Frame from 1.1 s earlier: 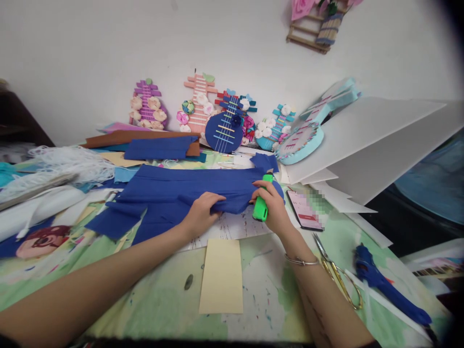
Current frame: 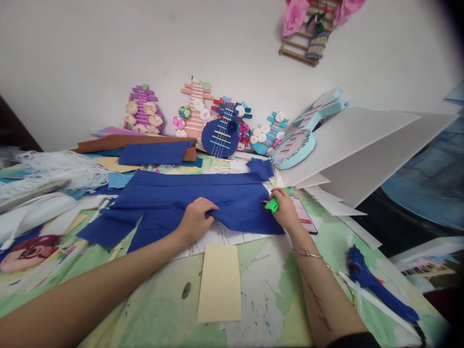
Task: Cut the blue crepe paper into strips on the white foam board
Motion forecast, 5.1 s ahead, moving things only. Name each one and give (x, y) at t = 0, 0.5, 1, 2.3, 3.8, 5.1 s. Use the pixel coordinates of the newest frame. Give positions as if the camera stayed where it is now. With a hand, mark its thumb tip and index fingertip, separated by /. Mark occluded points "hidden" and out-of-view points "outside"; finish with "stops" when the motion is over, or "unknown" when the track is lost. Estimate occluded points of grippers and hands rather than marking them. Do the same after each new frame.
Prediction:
green utility knife: (275, 202) (271, 201) (277, 197) (273, 198) (255, 213) (274, 204)
left hand: (207, 216)/(219, 212) (208, 218)/(222, 215) (205, 216)/(215, 197) (205, 201)/(217, 192) (228, 245)/(243, 230) (230, 226)/(237, 227)
right hand: (266, 201)/(269, 202) (268, 204)/(265, 201) (274, 198)/(269, 195) (270, 201)/(268, 194) (249, 224)/(247, 213) (276, 210)/(265, 206)

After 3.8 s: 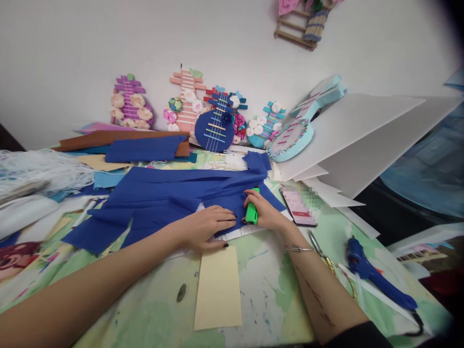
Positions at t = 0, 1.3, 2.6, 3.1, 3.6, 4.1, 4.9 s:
green utility knife: (252, 208) (272, 198) (280, 202) stops
gold-handled scissors: (331, 265) (331, 265) (331, 265) (327, 273) (322, 272) (267, 296) (249, 256)
left hand: (225, 243)/(240, 227) (226, 224)/(234, 224) (225, 224)/(224, 228) (225, 231)/(225, 233) (225, 229)/(226, 233) (227, 230)/(226, 234) (229, 235)/(229, 239)
right hand: (247, 220)/(244, 208) (273, 204)/(262, 200) (300, 193)/(295, 192) (343, 280)/(332, 267) (331, 280)/(326, 255) (270, 263)/(269, 280) (244, 246)/(249, 266)

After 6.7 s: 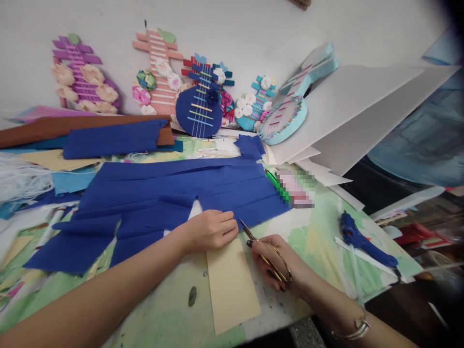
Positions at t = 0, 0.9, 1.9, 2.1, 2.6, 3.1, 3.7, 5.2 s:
large blue crepe paper sheet: (165, 197) (165, 196) (167, 186) stops
gold-handled scissors: (266, 253) (267, 251) (260, 239) (259, 239) (257, 239) (257, 238) (258, 238) (254, 234)
right hand: (249, 244)/(257, 258) (251, 244)/(258, 254) (249, 236)/(253, 243) (248, 235)/(251, 243) (245, 232)/(251, 243) (243, 229)/(252, 245) (248, 234)/(252, 239) (241, 223)/(251, 240)

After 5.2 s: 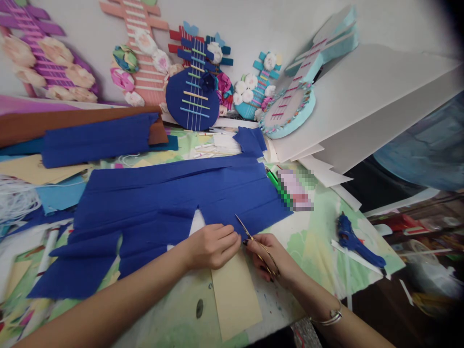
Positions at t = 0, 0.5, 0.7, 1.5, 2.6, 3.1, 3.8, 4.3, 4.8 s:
gold-handled scissors: (257, 248) (257, 248) (257, 248) (254, 239) (250, 236) (250, 236) (247, 229) stops
right hand: (244, 239)/(254, 253) (242, 239)/(253, 254) (241, 242)/(253, 253) (245, 239)/(248, 239) (239, 226)/(246, 239) (238, 225)/(248, 240) (235, 219)/(244, 232) stops

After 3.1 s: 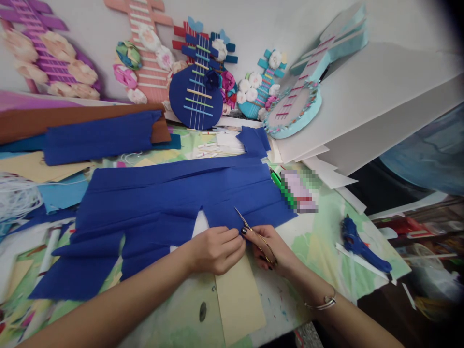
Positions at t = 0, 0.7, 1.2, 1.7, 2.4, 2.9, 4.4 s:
large blue crepe paper sheet: (167, 204) (167, 204) (167, 204) (167, 204) (167, 204) (168, 205) (185, 203)
gold-handled scissors: (254, 239) (252, 232) (251, 232) (251, 231) (250, 229) (251, 230) (270, 256)
left hand: (243, 248)/(245, 247) (243, 250)/(243, 249) (243, 251)/(244, 249) (243, 250)/(244, 248) (244, 250)/(243, 250) (243, 250)/(244, 249) (215, 182)/(212, 174)
right hand: (242, 227)/(252, 243) (239, 221)/(248, 234) (238, 221)/(249, 235) (239, 219)/(248, 233) (236, 219)/(250, 234) (237, 220)/(252, 236) (259, 252)/(259, 229)

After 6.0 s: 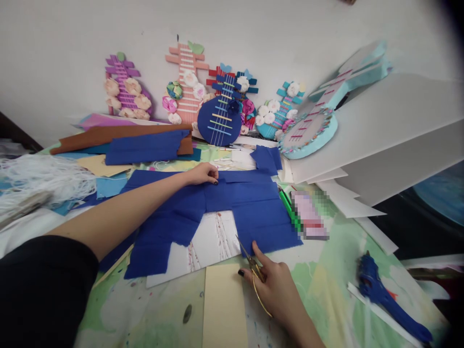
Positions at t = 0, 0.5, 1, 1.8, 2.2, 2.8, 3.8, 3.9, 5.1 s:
large blue crepe paper sheet: (193, 204) (189, 203) (179, 199) (170, 202) stops
gold-handled scissors: (254, 269) (261, 268) (262, 267) (308, 291) (313, 299) stops
pale yellow rectangular card: (225, 306) (225, 306) (225, 306) (224, 312) (226, 312) (252, 259) (238, 223) stops
left hand: (218, 184)/(215, 182) (200, 175)/(195, 171) (182, 171)/(178, 169) (202, 341)/(223, 301) (214, 344)/(226, 319) (213, 251)/(222, 244) (211, 224)/(219, 212) (211, 224)/(219, 211) (209, 226)/(227, 221)
right hand: (244, 267)/(252, 244) (250, 267)/(255, 241) (252, 265)/(254, 243) (315, 298)/(305, 284) (246, 305)/(235, 277) (262, 249)/(258, 239) (247, 214)/(244, 209) stops

